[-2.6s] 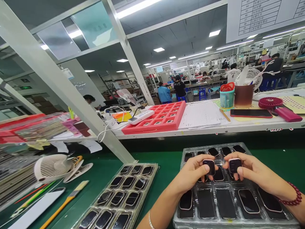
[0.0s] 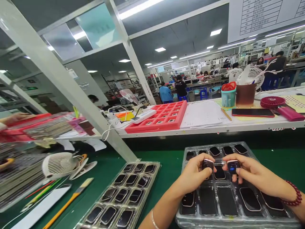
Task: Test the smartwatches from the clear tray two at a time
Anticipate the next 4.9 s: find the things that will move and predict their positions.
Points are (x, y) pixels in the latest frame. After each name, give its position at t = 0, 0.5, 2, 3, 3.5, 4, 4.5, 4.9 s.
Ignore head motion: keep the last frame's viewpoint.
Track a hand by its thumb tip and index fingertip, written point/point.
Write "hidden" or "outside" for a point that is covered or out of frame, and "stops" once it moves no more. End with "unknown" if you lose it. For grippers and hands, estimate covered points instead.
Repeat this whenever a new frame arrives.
left hand: (214, 173)/(215, 162) (212, 162)/(214, 152) (216, 177)/(214, 155) (214, 173)/(212, 152) (217, 170)/(212, 149) (214, 171)/(215, 154) (215, 166)/(215, 161) (215, 165)/(214, 161)
right hand: (232, 171)/(221, 161) (231, 174)/(223, 163) (233, 170)/(223, 158) (233, 171)/(222, 159) (233, 165)/(225, 155) (234, 168)/(225, 154) (232, 166)/(225, 163) (232, 168)/(225, 164)

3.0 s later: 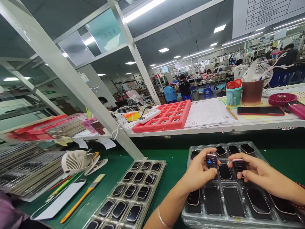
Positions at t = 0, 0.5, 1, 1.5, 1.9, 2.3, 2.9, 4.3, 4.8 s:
left hand: (220, 172)/(217, 152) (223, 169)/(217, 148) (220, 171)/(220, 153) (221, 166)/(221, 161) (220, 165)/(220, 160) (218, 165)/(220, 161) (218, 167)/(218, 158) (219, 173)/(219, 155) (219, 172)/(220, 159)

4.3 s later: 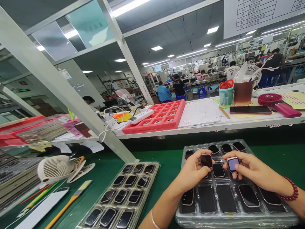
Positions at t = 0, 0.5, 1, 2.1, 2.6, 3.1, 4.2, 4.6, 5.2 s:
pink-cased smartwatch: (233, 164) (233, 164) (233, 164) (232, 165) (232, 165) (231, 164) (232, 163) (232, 162) (236, 157)
left hand: (212, 172)/(212, 154) (212, 170)/(213, 158) (212, 171)/(213, 156) (211, 171)/(213, 156) (211, 171)/(213, 156) (211, 171)/(213, 155) (210, 161)/(212, 149) (212, 166)/(214, 159) (208, 178)/(213, 179)
right hand: (231, 166)/(222, 159) (232, 168)/(222, 159) (232, 167)/(222, 160) (233, 171)/(221, 161) (232, 167)/(221, 160) (232, 171)/(220, 161) (232, 170)/(221, 160) (233, 170)/(221, 158) (235, 157)/(226, 152)

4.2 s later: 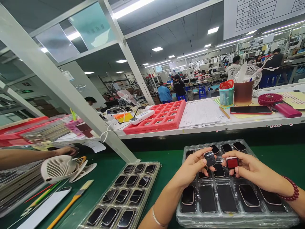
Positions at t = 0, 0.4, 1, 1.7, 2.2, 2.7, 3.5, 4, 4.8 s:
pink-cased smartwatch: (210, 158) (207, 166) (208, 162) (209, 157) (212, 159) (221, 174) (211, 166) (212, 172) (218, 171)
pink-cased smartwatch: (232, 163) (232, 162) (236, 157) (239, 153) outside outside (249, 170) (250, 171) (244, 167)
left hand: (210, 160)/(213, 149) (212, 166)/(214, 159) (208, 178)/(213, 179) (219, 158)/(214, 154) (219, 162)/(217, 151) (221, 176)/(231, 169) (218, 172)/(214, 165) (215, 176)/(216, 174) (224, 187)/(220, 158)
right hand: (232, 169)/(221, 160) (233, 169)/(222, 158) (235, 157)/(227, 152) (239, 156)/(230, 147) outside unknown

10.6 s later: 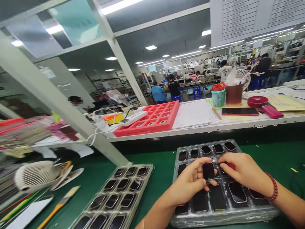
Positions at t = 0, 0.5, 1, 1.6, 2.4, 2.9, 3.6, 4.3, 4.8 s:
pink-cased smartwatch: (208, 171) (210, 180) (207, 176) (208, 173) (215, 184) (204, 171) (206, 178) (206, 172) (206, 175)
pink-cased smartwatch: (232, 166) (232, 163) (240, 164) (231, 166) (233, 162) (232, 166) hidden hidden (237, 169)
left hand: (212, 184)/(212, 161) (207, 182)/(215, 162) (203, 179)/(208, 155) (211, 185)/(210, 157) (216, 198)/(221, 175) (211, 174)/(208, 169) (207, 178)/(210, 175) (208, 176)/(205, 167) (210, 181)/(205, 172)
right hand: (222, 164)/(219, 166) (225, 160)/(225, 165) (228, 162)/(226, 164) (222, 165)/(220, 167) (224, 158)/(224, 164) (224, 165)/(220, 165) (222, 183)/(209, 179) (223, 190)/(208, 185) (224, 169)/(224, 174)

